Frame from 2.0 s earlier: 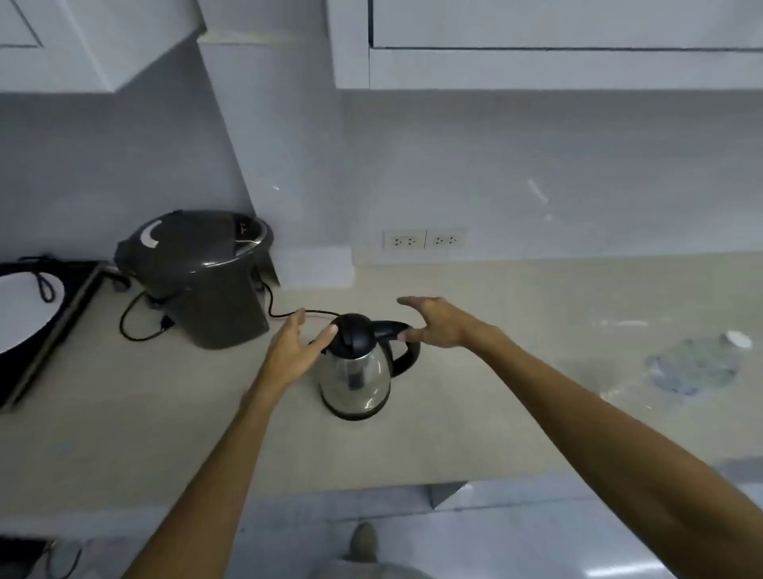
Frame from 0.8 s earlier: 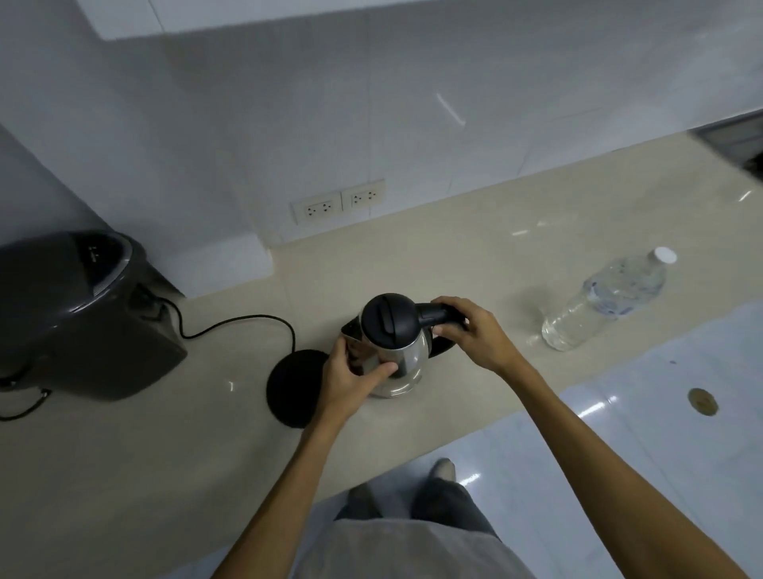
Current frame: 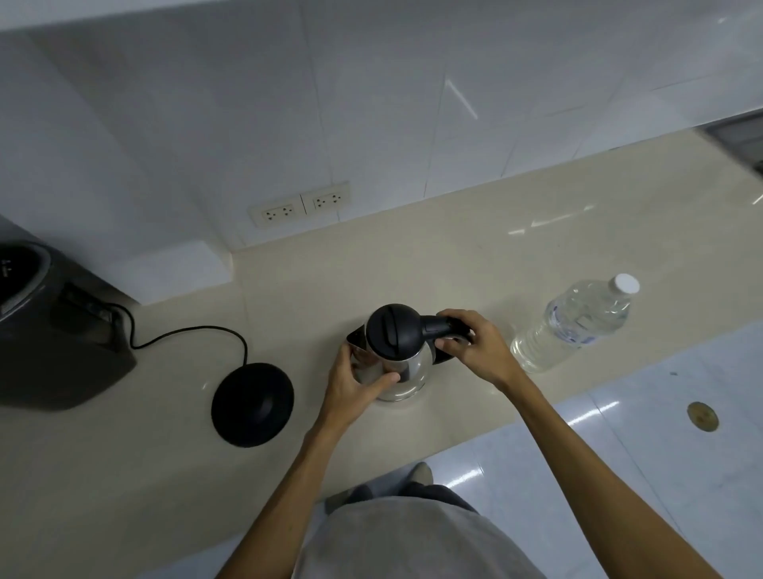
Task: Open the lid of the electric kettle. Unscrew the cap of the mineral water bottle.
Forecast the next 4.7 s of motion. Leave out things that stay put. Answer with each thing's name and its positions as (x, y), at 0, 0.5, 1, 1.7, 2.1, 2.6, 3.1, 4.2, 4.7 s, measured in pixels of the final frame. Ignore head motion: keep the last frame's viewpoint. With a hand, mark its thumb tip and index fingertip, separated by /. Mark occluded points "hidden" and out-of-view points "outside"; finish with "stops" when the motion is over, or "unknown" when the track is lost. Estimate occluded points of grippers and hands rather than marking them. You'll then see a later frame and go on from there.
clear plastic water bottle: (572, 325) (572, 325) (572, 325) (572, 325) (572, 325) (572, 325) (572, 325) (592, 315) (597, 314)
left hand: (397, 380)/(372, 340) (407, 375)/(363, 322) (404, 379)/(368, 328) (399, 381)/(367, 328) (398, 380)/(367, 329) (385, 396)/(357, 357) (492, 425)/(478, 385) (598, 344)/(571, 289) (596, 345)/(570, 290)
right hand: (442, 344)/(439, 318) (376, 326)/(405, 303) (387, 323)/(406, 297) (467, 296)/(456, 278) (469, 292)/(469, 272) (470, 297)/(489, 273) (614, 284)/(623, 273) (644, 288)/(605, 283) (641, 288)/(619, 287)

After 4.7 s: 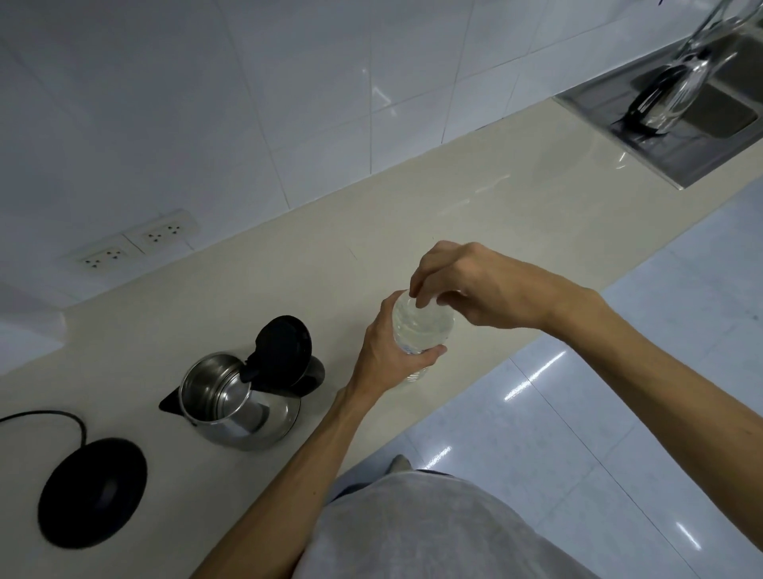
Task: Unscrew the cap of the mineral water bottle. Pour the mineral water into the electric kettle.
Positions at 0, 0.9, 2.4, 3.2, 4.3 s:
clear plastic water bottle: (421, 327) (419, 332) (313, 466) (258, 540) (254, 555)
left hand: (440, 353)/(409, 298) (423, 371)/(387, 317) (314, 543)/(314, 474) (252, 558)/(261, 494) (236, 561)/(247, 512)
right hand: (446, 296)/(423, 300) (455, 333)/(450, 312) (247, 490)/(331, 424) (186, 497)/(261, 434) (175, 483)/(261, 434)

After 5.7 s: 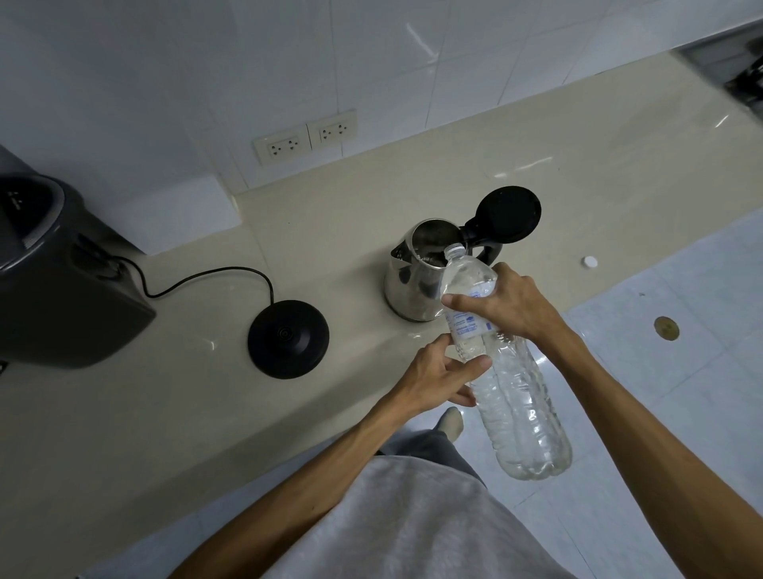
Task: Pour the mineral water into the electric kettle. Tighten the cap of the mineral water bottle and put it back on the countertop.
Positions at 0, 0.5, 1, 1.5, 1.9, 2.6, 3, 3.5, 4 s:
clear plastic water bottle: (503, 363) (505, 363) (505, 363) (507, 365) (507, 364) (503, 332) (565, 267) (614, 221) (624, 222)
left hand: (486, 359)/(470, 347) (487, 358)/(470, 346) (485, 357)/(470, 346) (486, 358)/(473, 349) (489, 358)/(474, 347) (496, 345)/(477, 314) (583, 302)/(537, 265) (609, 257)/(580, 218) (606, 257)/(584, 219)
right hand: (443, 296)/(482, 285) (442, 295)/(478, 283) (441, 295)/(478, 285) (442, 297)/(480, 289) (440, 297)/(479, 286) (462, 288)/(500, 248) (547, 257)/(588, 210) (602, 231)/(648, 187) (647, 214)/(660, 192)

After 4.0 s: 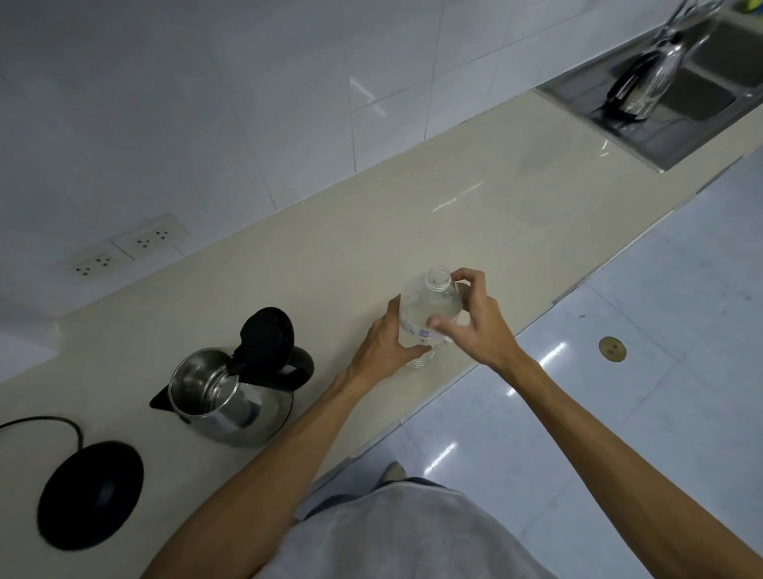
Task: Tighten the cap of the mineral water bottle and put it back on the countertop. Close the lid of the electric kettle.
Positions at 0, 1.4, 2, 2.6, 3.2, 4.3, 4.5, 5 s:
clear plastic water bottle: (428, 314) (431, 312) (430, 313) (431, 313) (431, 316) (448, 305) stops
small white bottle cap: hidden (447, 265) (438, 278) (442, 276) (434, 273) (441, 272) stops
left hand: (428, 349)/(405, 305) (448, 335)/(418, 278) (444, 335)/(416, 283) (445, 334)/(416, 286) (446, 334)/(419, 288) (339, 456)/(324, 415) (282, 475)/(271, 465) (215, 434)/(144, 392)
right hand: (421, 319)/(449, 282) (453, 275)/(438, 256) (447, 280)/(419, 277) (468, 265)/(434, 285) (408, 281)/(453, 265) (294, 340)/(305, 309) (266, 344)/(279, 303) (183, 376)/(190, 332)

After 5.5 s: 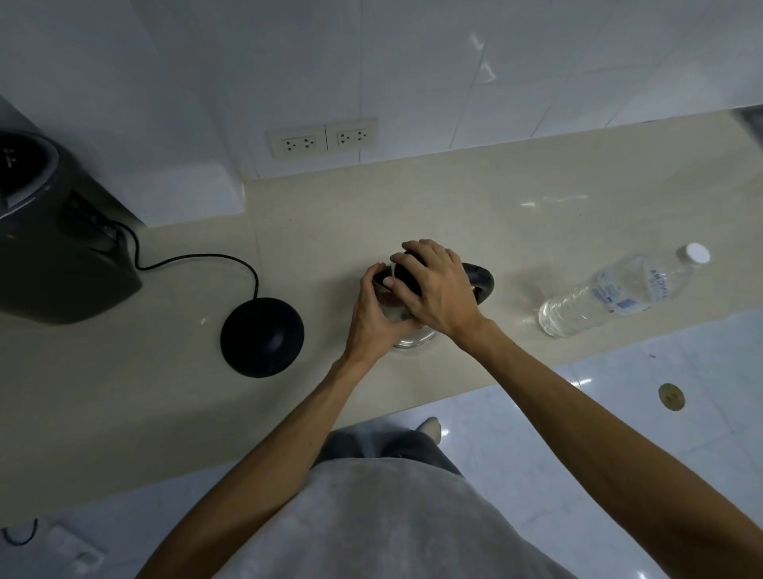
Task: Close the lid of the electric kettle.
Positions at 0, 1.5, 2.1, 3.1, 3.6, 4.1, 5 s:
steel electric kettle with black lid and handle: (412, 303) (416, 299) (342, 284) (241, 320) (248, 324) stops
left hand: (431, 319)/(383, 269) (436, 322)/(385, 274) (361, 305)/(291, 254) (245, 340)/(178, 298) (256, 344)/(191, 306) stops
right hand: (391, 276)/(402, 260) (461, 269)/(470, 277) (376, 259)/(401, 254) (249, 285)/(288, 278) (259, 293)/(294, 280) (260, 293)/(286, 261) (264, 294)/(298, 258)

